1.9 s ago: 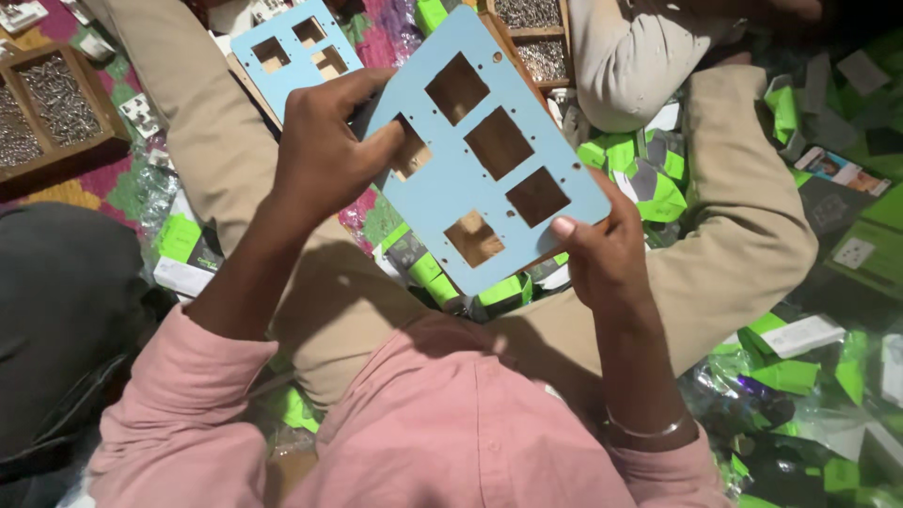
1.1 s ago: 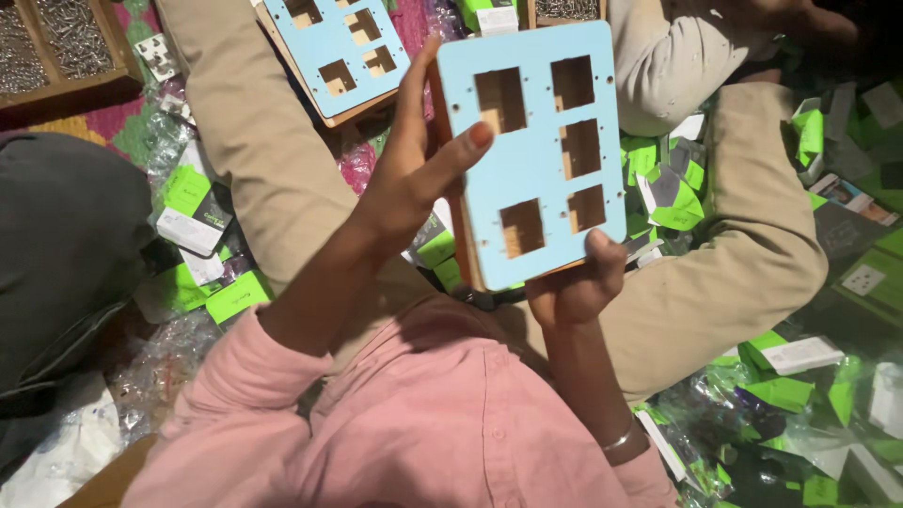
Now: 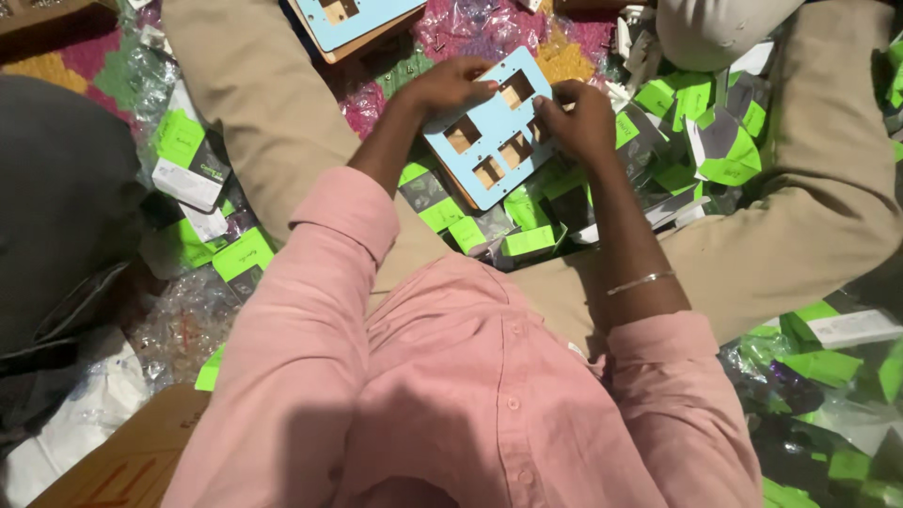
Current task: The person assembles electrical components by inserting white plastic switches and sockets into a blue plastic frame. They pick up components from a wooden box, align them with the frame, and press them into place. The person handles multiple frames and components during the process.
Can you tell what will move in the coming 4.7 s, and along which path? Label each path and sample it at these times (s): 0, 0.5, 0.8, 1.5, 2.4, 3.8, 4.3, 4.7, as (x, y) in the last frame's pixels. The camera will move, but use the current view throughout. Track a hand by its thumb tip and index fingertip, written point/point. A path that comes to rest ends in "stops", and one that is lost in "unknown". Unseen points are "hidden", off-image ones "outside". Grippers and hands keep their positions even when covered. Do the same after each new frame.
light blue faceplate with cutouts and cream back: (494, 127) (523, 128) (510, 91) (374, 52) (338, 45) (397, 82) (432, 88) (436, 67)
shallow wooden switchboard box: (488, 138) (500, 154) (500, 154) (487, 149) (488, 149) (495, 157) stops
white five-pin socket: hidden hidden hidden hidden hidden outside (595, 49) (592, 32)
left hand: (513, 85)/(520, 66) (500, 109)/(481, 80) (460, 115)/(462, 102) (308, 67)/(333, 61) (267, 69)/(296, 73) (309, 122)/(357, 121) (324, 115)/(373, 114) (330, 80)/(387, 84)
right hand: (540, 97)/(551, 90) (576, 96)/(581, 96) (591, 77)/(591, 77) (529, 133)/(542, 121) (528, 133)/(543, 122) outside (571, 87)/(604, 27) (570, 73)/(620, 3)

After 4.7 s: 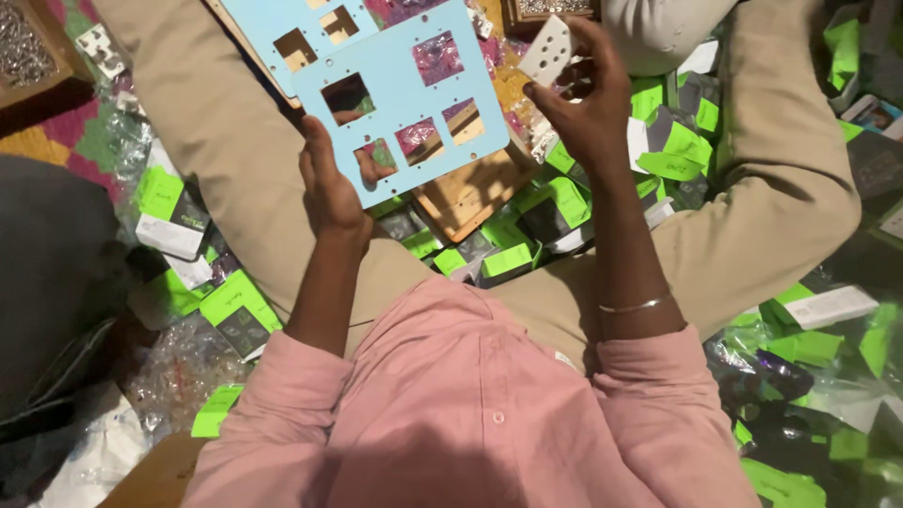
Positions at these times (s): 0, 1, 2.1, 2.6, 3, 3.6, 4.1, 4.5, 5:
light blue faceplate with cutouts and cream back: (401, 99) (413, 104) (429, 109) (448, 115) (452, 112) (463, 122) (449, 112) stops
white five-pin socket: (546, 51) (548, 64) (496, 115) (439, 143) (448, 144) (448, 167) (438, 167) (450, 150) (431, 157)
left hand: (300, 122)/(356, 120) (324, 122)/(373, 119) (348, 116)/(380, 118) (388, 128)/(403, 117) (437, 158)/(414, 121) (430, 149)/(423, 128) (408, 134)/(410, 112) (390, 132)/(400, 101) (441, 163)/(417, 109)
right hand: (530, 90)/(568, 22) (531, 88)/(544, 57) (477, 152)/(516, 78) (428, 182)/(457, 119) (434, 170)/(469, 132) (463, 159)/(458, 136) (459, 167)/(461, 147) (469, 153)/(465, 135) (467, 143)/(494, 123)

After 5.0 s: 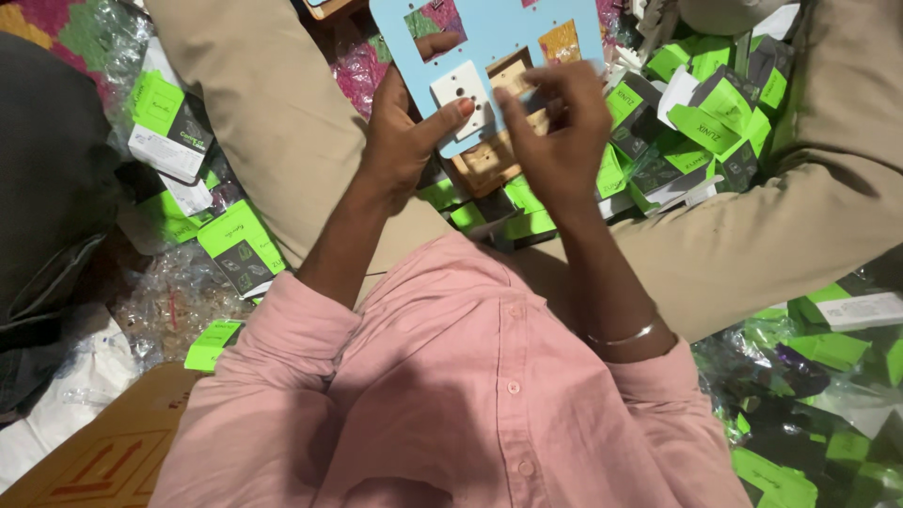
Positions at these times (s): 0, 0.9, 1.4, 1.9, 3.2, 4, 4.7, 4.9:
light blue faceplate with cutouts and cream back: (488, 42) (511, 67) (453, 57) (395, 88) (462, 58) (510, 70) (515, 74) (519, 75)
white five-pin socket: (461, 100) (474, 122) (427, 119) (384, 152) (447, 127) (479, 121) (483, 124) (484, 127)
small metal screw: hidden hidden hidden hidden (606, 53) (482, 119) (486, 123) (489, 124)
left hand: (472, 108)/(452, 42) (472, 126)/(475, 100) (423, 121)/(428, 83) (383, 157)/(376, 124) (443, 134)/(447, 124) (479, 135)/(487, 125) (487, 142)/(493, 138) (488, 142)/(495, 144)
right hand: (502, 89)/(537, 69) (498, 123)/(622, 14) (561, 44)/(608, 1) outside (619, 39)/(630, 35) (488, 124)/(494, 116) stops

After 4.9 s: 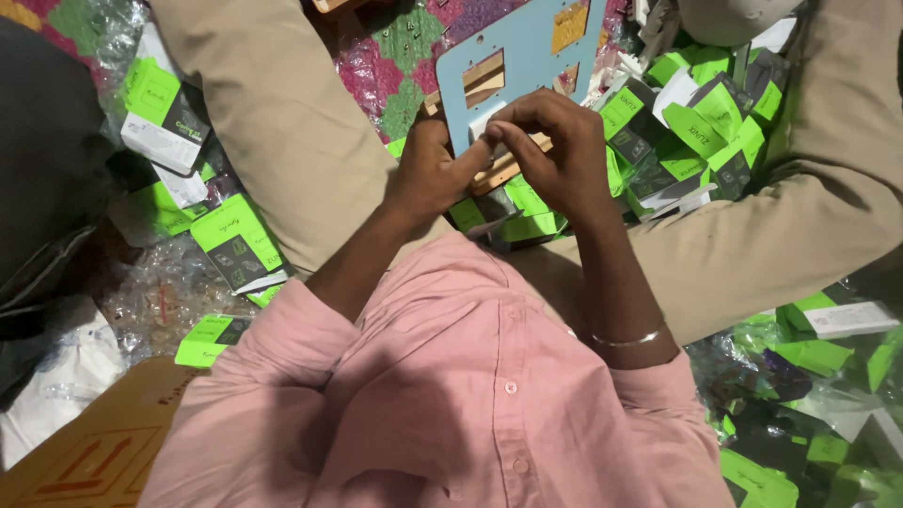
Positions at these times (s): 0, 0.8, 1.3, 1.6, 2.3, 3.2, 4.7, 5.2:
light blue faceplate with cutouts and cream back: (522, 78) (504, 73) (419, 87) (406, 120) (415, 40) (534, 38) (418, 67) (412, 66)
white five-pin socket: (485, 128) (474, 131) (404, 155) (385, 184) (381, 119) (479, 119) (400, 132) (395, 130)
left hand: (489, 143)/(495, 145) (475, 138)/(482, 127) (397, 157)/(390, 130) (368, 169)/(374, 149) (360, 102)/(360, 83) (459, 101)/(473, 88) (378, 122)/(384, 113) (375, 118)/(379, 106)
right hand: (495, 128)/(500, 122) (493, 122)/(503, 117) outside outside outside (704, 21)/(718, 1) outside outside

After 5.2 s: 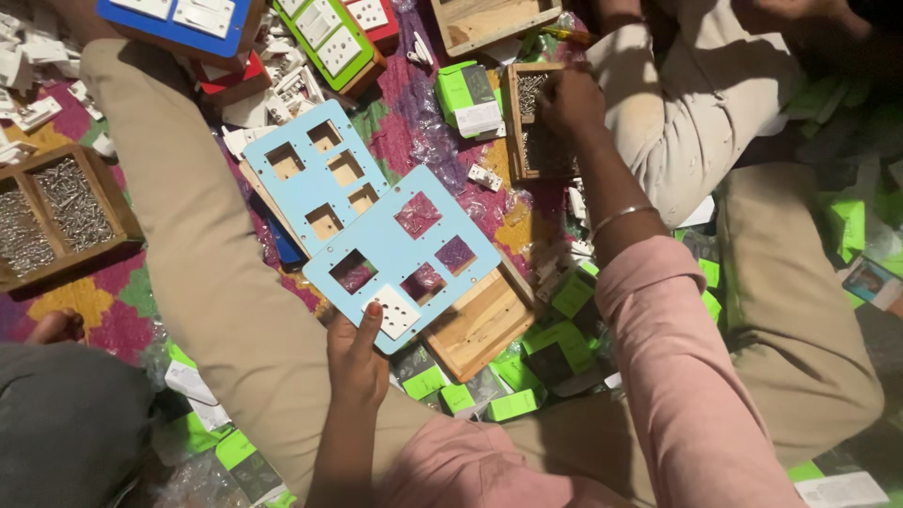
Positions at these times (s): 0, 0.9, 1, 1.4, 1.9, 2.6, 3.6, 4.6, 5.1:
light blue faceplate with cutouts and cream back: (401, 258) (409, 247) (419, 239) (461, 238) (479, 243) (495, 244) (487, 242) (497, 246) (495, 245)
white five-pin socket: (391, 312) (400, 303) (413, 297) (448, 297) (459, 299) (475, 299) (469, 293) (475, 296) (474, 302)
small metal screw: hidden hidden hidden (486, 298) (483, 312) (534, 281) (477, 322) (484, 316) hidden
left hand: (372, 307)/(377, 293) (381, 302)/(381, 276) (390, 296)/(394, 274) (424, 293)/(444, 275) (434, 293)/(454, 271) (475, 303)/(466, 274) (473, 297)/(459, 273) (477, 302)/(469, 273) (469, 314)/(441, 268)
right hand: (535, 95)/(538, 91) (553, 106)/(550, 97) (571, 132)/(571, 123) (508, 311)/(498, 296) (501, 320)/(487, 309) (544, 292)/(542, 282) (482, 328)/(485, 322) (488, 317)/(519, 307) (539, 287)/(534, 268)

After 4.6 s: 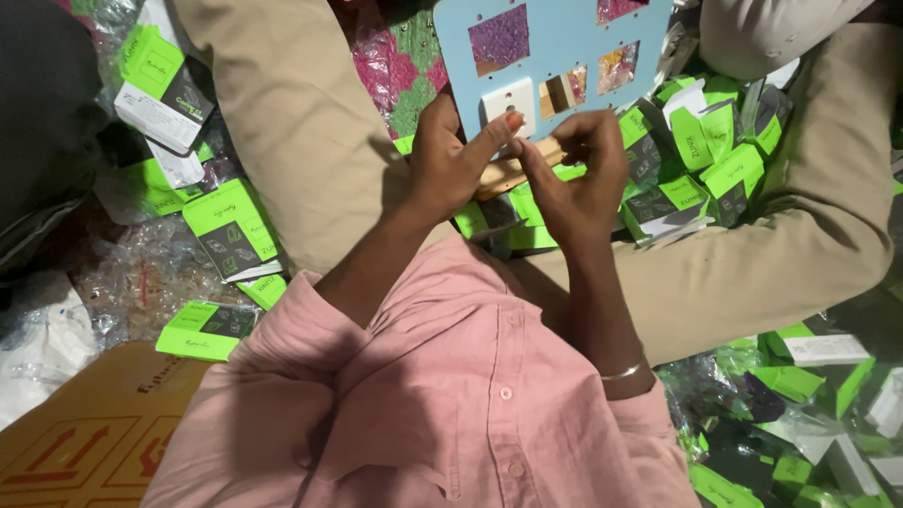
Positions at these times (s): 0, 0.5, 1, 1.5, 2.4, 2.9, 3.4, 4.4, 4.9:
light blue faceplate with cutouts and cream back: (555, 51) (555, 45) (543, 65) (554, 76) (518, 82) (484, 103) (473, 94) (485, 68) (535, 56)
white five-pin socket: (509, 113) (516, 110) (514, 128) (511, 124) (472, 116) (433, 134) (426, 122) (436, 101) (469, 99)
left hand: (513, 118)/(507, 86) (510, 118)/(483, 62) (472, 164)/(522, 138) (498, 170)/(516, 141) (446, 120)/(457, 99) (411, 139)/(428, 119) (400, 119)/(424, 107) (409, 108)/(427, 94) (440, 104)/(446, 76)
right hand: (518, 142)/(558, 133) (586, 116)/(581, 98) (585, 119)/(575, 108) (584, 112)/(570, 107) (576, 27)/(573, 34) outside/(597, 0) outside outside (538, 124)/(541, 108)

